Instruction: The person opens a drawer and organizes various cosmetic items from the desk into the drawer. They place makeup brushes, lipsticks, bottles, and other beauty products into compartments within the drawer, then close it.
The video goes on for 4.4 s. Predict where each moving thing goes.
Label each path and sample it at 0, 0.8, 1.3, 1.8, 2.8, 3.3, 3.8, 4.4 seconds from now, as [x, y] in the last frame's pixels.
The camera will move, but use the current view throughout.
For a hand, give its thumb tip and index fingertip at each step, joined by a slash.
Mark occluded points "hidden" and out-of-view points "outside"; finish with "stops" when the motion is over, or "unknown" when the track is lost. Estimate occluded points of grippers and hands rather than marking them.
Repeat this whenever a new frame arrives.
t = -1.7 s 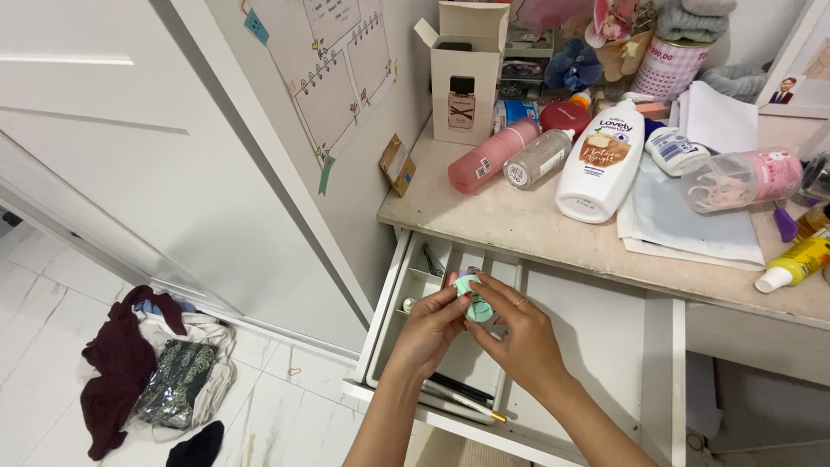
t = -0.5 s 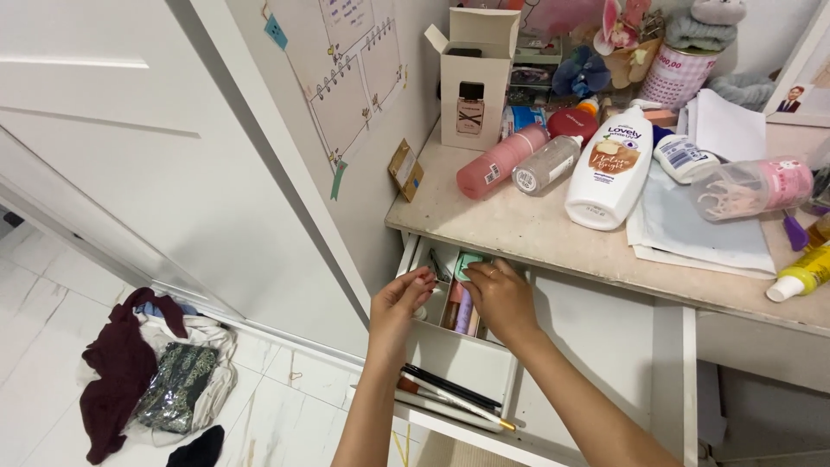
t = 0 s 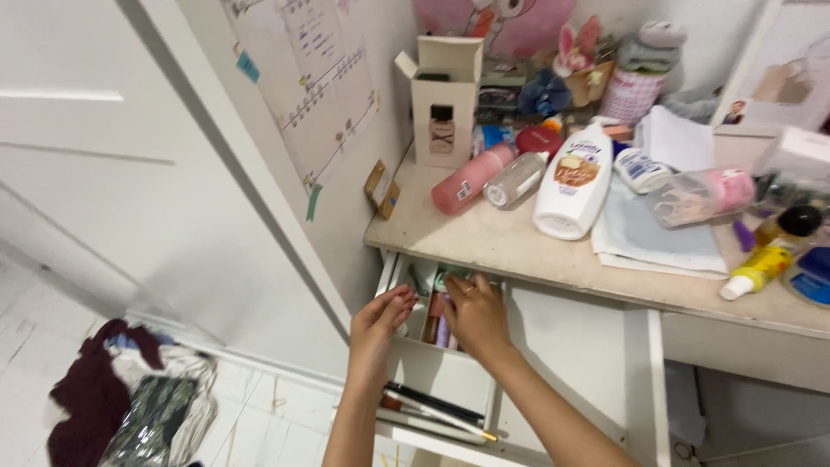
white antiseptic spray bottle with blue cap: [639, 169] [633, 151] [623, 141] [670, 111] [651, 332] [654, 358] [644, 424] [638, 434]
left hand: [402, 297]/[406, 286] [518, 234]/[527, 223] [573, 228]/[581, 220] [566, 231]/[575, 221] [620, 325]/[600, 298] [616, 344]/[598, 319] [602, 415]/[591, 388] [609, 429]/[597, 411]
right hand: [445, 299]/[443, 279] [646, 171]/[634, 174] [629, 165]/[620, 165] [668, 115]/[671, 86] [613, 299]/[601, 261] [611, 318]/[597, 286] [605, 386]/[588, 364] [594, 374]/[595, 379]

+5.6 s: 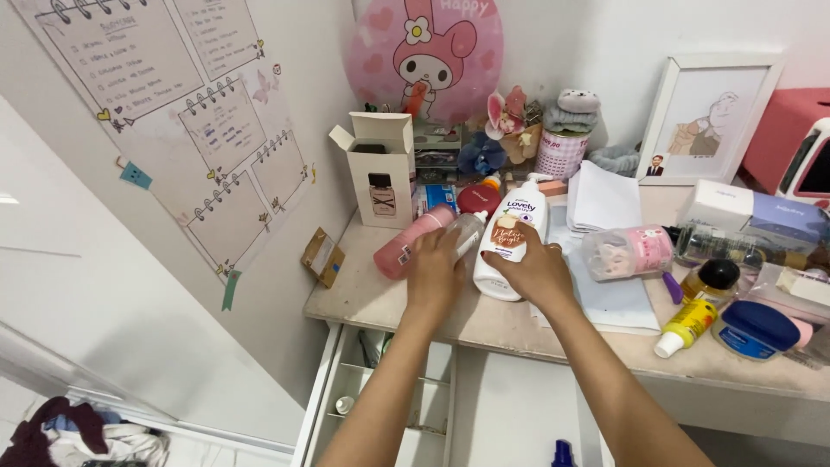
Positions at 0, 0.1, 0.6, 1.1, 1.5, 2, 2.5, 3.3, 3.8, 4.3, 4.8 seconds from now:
large white Lovely lotion pump bottle: [511, 239] [512, 241] [526, 248] [552, 247] [571, 263] [552, 365] outside [515, 453] outside outside outside
pink cylindrical bottle: [407, 243] [407, 243] [407, 243] [407, 243] [407, 243] [407, 243] [407, 243] [407, 243] [407, 243] [482, 286] [469, 276]
clear serum bottle with white label: [463, 233] [465, 235] [466, 259] [480, 266] [524, 307] [524, 307] [524, 307] [524, 307] [524, 307] [521, 308] [516, 292]
left hand: [459, 261]/[457, 233] [462, 260]/[462, 232] [464, 283]/[452, 252] [520, 300]/[511, 276] [522, 308]/[529, 286] [534, 379]/[516, 329] outside [512, 435]/[487, 387] [517, 449]/[486, 406] [480, 336]/[472, 318] [463, 313]/[443, 279]
right hand: [481, 253]/[520, 228] [480, 254]/[522, 227] [495, 269]/[548, 219] [539, 279]/[571, 262] [530, 341]/[570, 286] [550, 460]/[564, 366] outside/[564, 465] outside/[544, 414] [545, 465]/[540, 419] [540, 302]/[548, 285] [496, 293]/[506, 272]

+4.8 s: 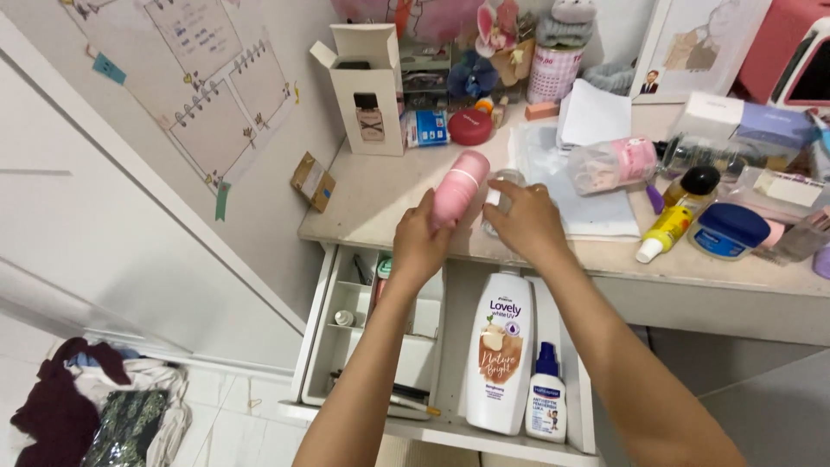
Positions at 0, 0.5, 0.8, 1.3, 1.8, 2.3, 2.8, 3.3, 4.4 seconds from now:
pink cylindrical bottle: [456, 192] [457, 291] [462, 315] [456, 359] [457, 368] [452, 368] [449, 370] [443, 371] [446, 364]
bunch of makeup brushes: [396, 394] [396, 394] [396, 394] [396, 394] [396, 394] [396, 394] [396, 387] [391, 397] [366, 406]
left hand: [450, 222]/[430, 193] [450, 326]/[454, 294] [465, 350]/[463, 310] [476, 360]/[444, 312] [475, 371]/[449, 307] [437, 354]/[439, 340] [390, 392]/[406, 379] [365, 376]/[374, 372] [359, 397]/[371, 381]
right hand: [481, 203]/[492, 185] [483, 248]/[490, 208] [480, 278]/[477, 245] [472, 324]/[467, 293] [460, 333]/[458, 305] [458, 334]/[453, 306] [446, 335]/[440, 309] [449, 333]/[439, 312] [403, 396]/[409, 406]

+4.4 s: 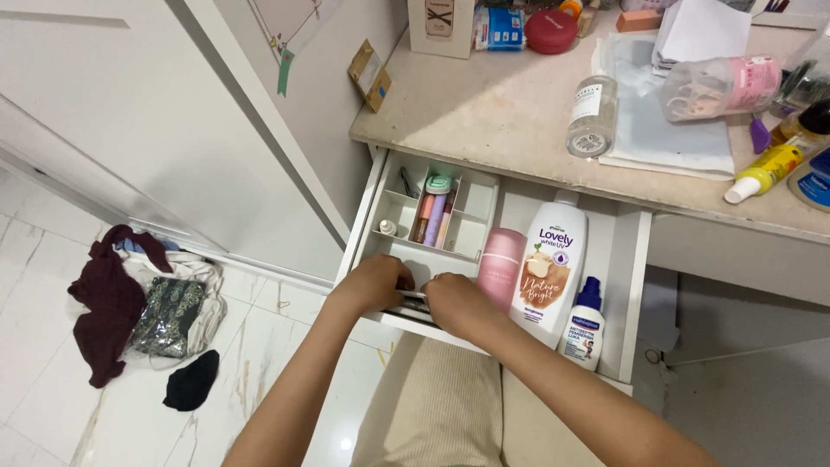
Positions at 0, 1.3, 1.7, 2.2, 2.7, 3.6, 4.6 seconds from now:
clear serum bottle with white label: [593, 115] [590, 106] [560, 196] [575, 270] [600, 251] [608, 251] [606, 237]
bunch of makeup brushes: [412, 304] [451, 277] stops
left hand: [398, 300]/[409, 288] [505, 227]/[520, 224] [542, 199]/[526, 176] [579, 253]/[571, 240] [616, 245]/[595, 215] [609, 280]/[600, 220] [579, 270]/[599, 207]
right hand: [440, 305]/[445, 315] [570, 119]/[615, 81] [558, 235]/[572, 154] [569, 298]/[590, 217] [586, 294]/[609, 227] [607, 292]/[605, 227] [599, 276]/[612, 211]

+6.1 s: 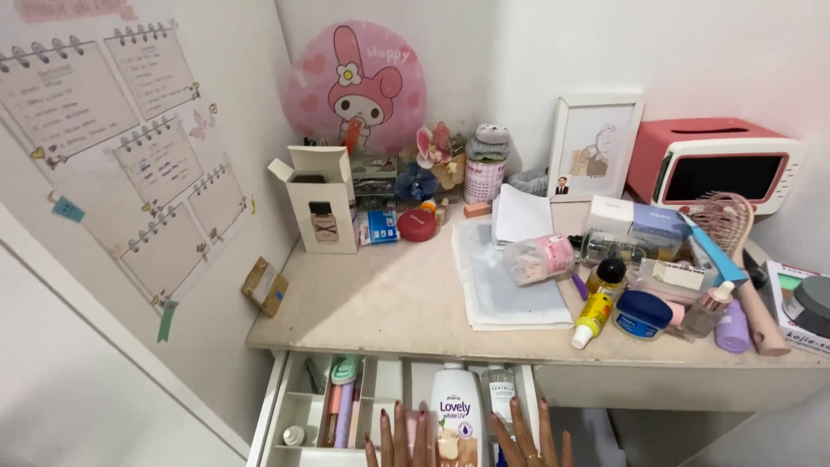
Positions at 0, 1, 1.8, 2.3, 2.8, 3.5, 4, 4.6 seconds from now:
clear plastic container with pink label: [539, 258] [539, 258] [515, 253] [379, 281] [342, 283] stops
round red compact: [416, 226] [416, 226] [416, 226] [416, 226] [416, 226] [415, 227] [421, 235] [411, 329]
left hand: [438, 440]/[420, 413] [441, 440]/[430, 416] outside/[427, 414] [443, 436]/[427, 415] [438, 435]/[429, 419] [427, 296]/[410, 259] [408, 255]/[396, 240] [402, 338]/[395, 309]
right hand: [470, 462]/[492, 409] [522, 417]/[521, 372] [510, 277]/[516, 232] [366, 303]/[383, 255] [321, 304]/[345, 253] [405, 248]/[416, 218] [416, 250]/[418, 228] [416, 358]/[409, 325]

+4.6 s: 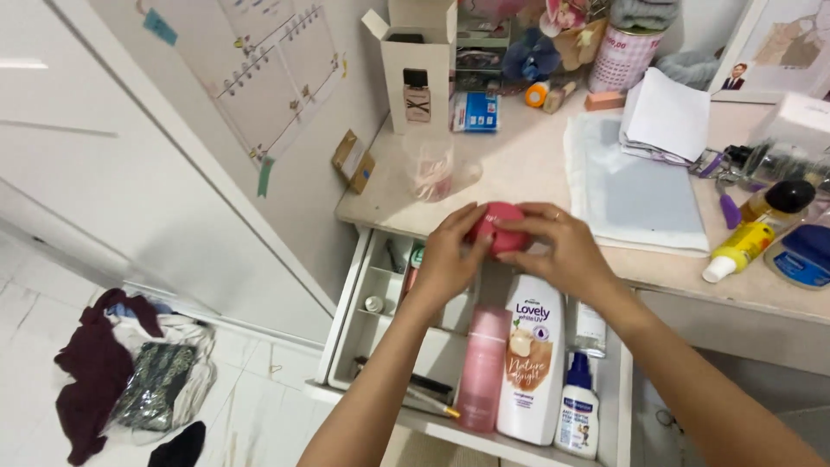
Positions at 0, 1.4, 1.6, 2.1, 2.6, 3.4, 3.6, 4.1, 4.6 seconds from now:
round red compact: [501, 228] [430, 369] [430, 367] stops
small bottle with orange cap: [537, 95] [537, 95] [537, 95] [527, 97] [513, 160] [520, 224] [484, 241] [353, 287] [368, 277]
small beige concealer bottle: [558, 97] [558, 97] [558, 97] hidden hidden [554, 229] [550, 241] [411, 280] [397, 277]
left hand: [490, 236]/[486, 204] [431, 376]/[411, 358] [424, 368]/[399, 354] [493, 269]/[493, 271] [491, 220]/[494, 206] [520, 238]/[525, 204] [495, 255]/[489, 222] [369, 298]/[357, 271] [376, 286]/[369, 264]
right hand: [502, 259]/[501, 223] [442, 379]/[421, 356] [479, 244]/[472, 231] [517, 102]/[533, 87] [503, 170]/[500, 149] [547, 239]/[541, 218] [548, 252]/[538, 229] [412, 299]/[407, 267] [396, 290]/[391, 269]

